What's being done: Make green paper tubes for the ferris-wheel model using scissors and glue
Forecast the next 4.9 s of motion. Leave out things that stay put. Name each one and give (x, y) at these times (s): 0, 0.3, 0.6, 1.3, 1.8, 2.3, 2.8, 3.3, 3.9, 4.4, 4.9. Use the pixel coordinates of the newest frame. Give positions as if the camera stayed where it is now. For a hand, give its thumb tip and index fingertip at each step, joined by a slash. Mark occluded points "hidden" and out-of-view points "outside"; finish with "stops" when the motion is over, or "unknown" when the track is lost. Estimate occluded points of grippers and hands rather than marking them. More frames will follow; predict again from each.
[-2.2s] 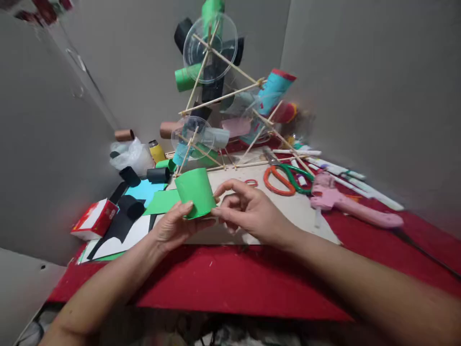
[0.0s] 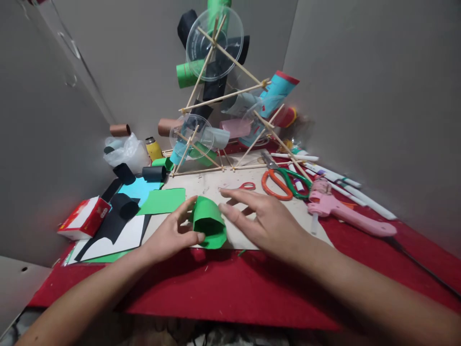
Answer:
green paper tube with base: (210, 222) (213, 241) (214, 243) (207, 221) (213, 228) (210, 237) (200, 227) (197, 216) (198, 209) (205, 215) (214, 216)
left hand: (207, 237)/(201, 196) (202, 253)/(211, 210) (204, 242)/(220, 206) (203, 221)/(217, 198) (200, 232)/(223, 217) (197, 237)/(213, 233) (191, 223)/(197, 209) (183, 190)/(196, 168) (187, 191)/(189, 184) (205, 226)/(202, 220) (209, 232)/(208, 232)
right hand: (219, 206)/(216, 192) (214, 213)/(207, 216) (218, 215)/(214, 224) (223, 207)/(218, 203) (218, 202)/(223, 213) (215, 216)/(218, 218) (215, 223)/(213, 213) (212, 221)/(206, 207) (214, 212)/(218, 215) (226, 227)/(223, 223) (231, 236)/(232, 242)

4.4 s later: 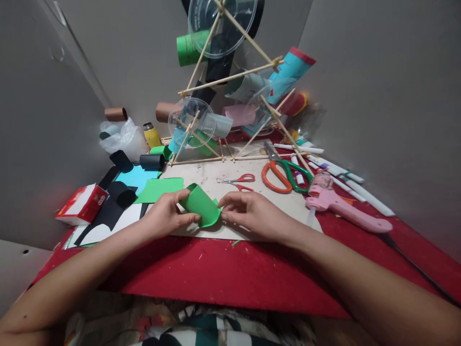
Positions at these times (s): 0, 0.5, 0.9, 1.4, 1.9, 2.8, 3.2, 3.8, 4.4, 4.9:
green paper tube with base: (201, 206) (210, 207) (215, 209) (215, 206) (216, 203) (210, 199) (215, 195) (210, 217) (210, 223) (224, 239)
left hand: (200, 217)/(198, 210) (204, 222)/(203, 222) (208, 222)/(205, 224) (205, 236)/(209, 235) (211, 229)/(209, 231) (211, 222)/(208, 225) (204, 210)/(208, 217) (209, 230)/(216, 212) (206, 227)/(224, 226) (216, 231)/(230, 239)
right hand: (221, 218)/(219, 214) (226, 228)/(226, 232) (225, 227)/(230, 234) (227, 221)/(229, 231) (223, 224)/(226, 230) (224, 219)/(225, 220) (231, 209)/(233, 217) (223, 247)/(221, 256) (219, 241)/(233, 199) (222, 251)/(213, 196)

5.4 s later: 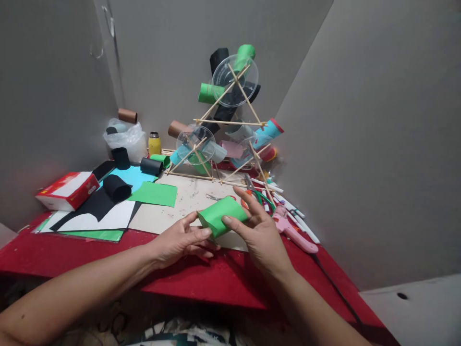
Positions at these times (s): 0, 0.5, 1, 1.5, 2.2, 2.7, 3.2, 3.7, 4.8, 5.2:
green paper tube with base: (222, 216) (218, 221) (210, 216) (207, 210) (206, 211) (201, 212) (205, 212) (222, 221) (212, 235) (209, 229)
left hand: (214, 230)/(212, 214) (211, 227)/(204, 209) (204, 229)/(210, 218) (201, 222)/(203, 220) (194, 205)/(210, 220) (197, 211)/(208, 219) (207, 233)/(198, 202) (201, 228)/(200, 195) (201, 218)/(200, 225) (201, 214)/(201, 222)
right hand: (224, 216)/(234, 186) (217, 224)/(228, 197) (215, 209)/(218, 186) (207, 233)/(209, 234) (211, 229)/(211, 234) (213, 230)/(217, 213) (223, 230)/(211, 234) (220, 234)/(216, 247) (223, 216)/(221, 217) (211, 221)/(201, 214)

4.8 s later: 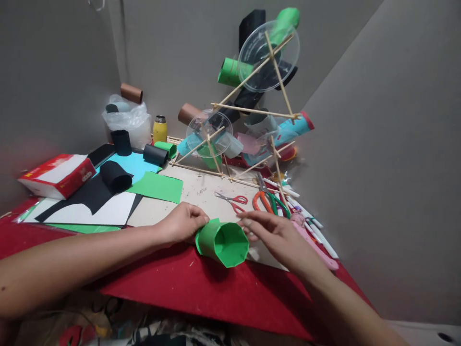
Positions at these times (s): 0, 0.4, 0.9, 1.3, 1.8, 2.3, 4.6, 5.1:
green paper tube with base: (223, 242) (219, 234) (219, 243) (222, 246) (221, 221) (218, 210) (209, 213) (207, 208)
left hand: (211, 220)/(208, 228) (209, 215)/(209, 224) (206, 220)/(212, 228) (206, 222)/(216, 222) (205, 198)/(210, 205) (204, 194)/(211, 201) (204, 206)/(199, 211) (203, 205)/(199, 210)
right hand: (239, 222)/(234, 221) (223, 226)/(212, 216) (222, 224)/(213, 234) (224, 226)/(213, 236) (225, 216)/(210, 216) (230, 212)/(216, 194) unknown

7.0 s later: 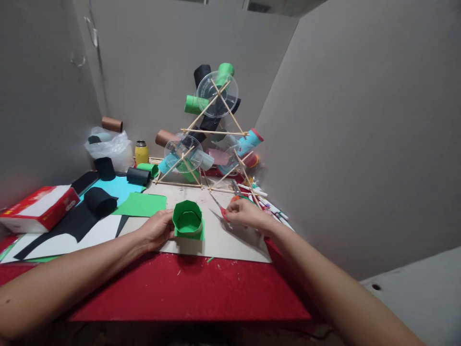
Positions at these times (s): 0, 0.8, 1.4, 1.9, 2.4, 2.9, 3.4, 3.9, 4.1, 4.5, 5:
green paper tube with base: (188, 220) (187, 232) (182, 242) (164, 228) (166, 231) (168, 233) (173, 239) (174, 229) (181, 234) (200, 256) (194, 250)
small red scissors: (222, 209) (217, 208) (211, 211) (206, 226) (203, 231) (205, 234) (208, 231) (212, 222) (212, 220) (213, 220) (217, 217)
left hand: (189, 214)/(191, 217) (191, 214)/(184, 221) (186, 216)/(196, 225) (171, 203)/(178, 214) (172, 203)/(177, 214) (174, 207)/(179, 216) (179, 215)/(177, 219) (179, 218)/(176, 219) (185, 220)/(180, 223) (196, 221)/(195, 233) (195, 227)/(186, 238)
right hand: (220, 216)/(219, 214) (205, 221)/(213, 228) (201, 221)/(207, 233) (198, 242)/(218, 243) (198, 246)/(213, 249) (198, 248)/(218, 252) (199, 243)/(219, 250) (199, 235)/(219, 243) (199, 229)/(219, 240) (203, 231)/(219, 241) (210, 228)/(223, 239)

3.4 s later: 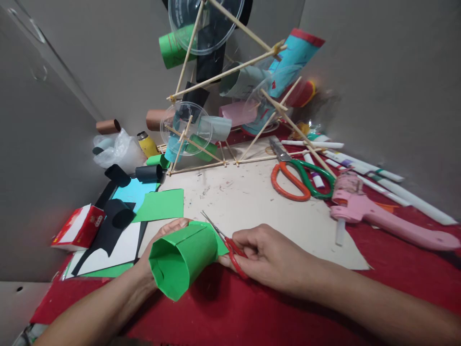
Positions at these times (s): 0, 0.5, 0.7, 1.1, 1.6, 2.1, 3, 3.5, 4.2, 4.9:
green paper tube with base: (185, 258) (185, 243) (191, 253) (219, 287) (209, 279) (216, 294) (224, 292) (221, 292) (219, 289) (216, 271)
small red scissors: (228, 244) (230, 234) (229, 230) (230, 231) (236, 227) (232, 233) (232, 231) (230, 233) (233, 231) (245, 217)
left hand: (188, 223)/(187, 228) (188, 228)/(187, 227) (194, 232)/(192, 233) (207, 234)/(212, 247) (207, 242)/(201, 255) (213, 243)/(225, 253) (192, 289)/(225, 234) (218, 333)/(216, 230) (218, 331)/(211, 223) (209, 243)/(212, 255)
right hand: (220, 260)/(252, 266) (215, 254)/(251, 258) (213, 245)/(249, 253) (220, 247)/(249, 257) (230, 241)/(253, 254) (235, 248)/(255, 256) (230, 245)/(252, 255) (232, 248)/(253, 257) (234, 246)/(258, 255) (230, 228)/(254, 245)

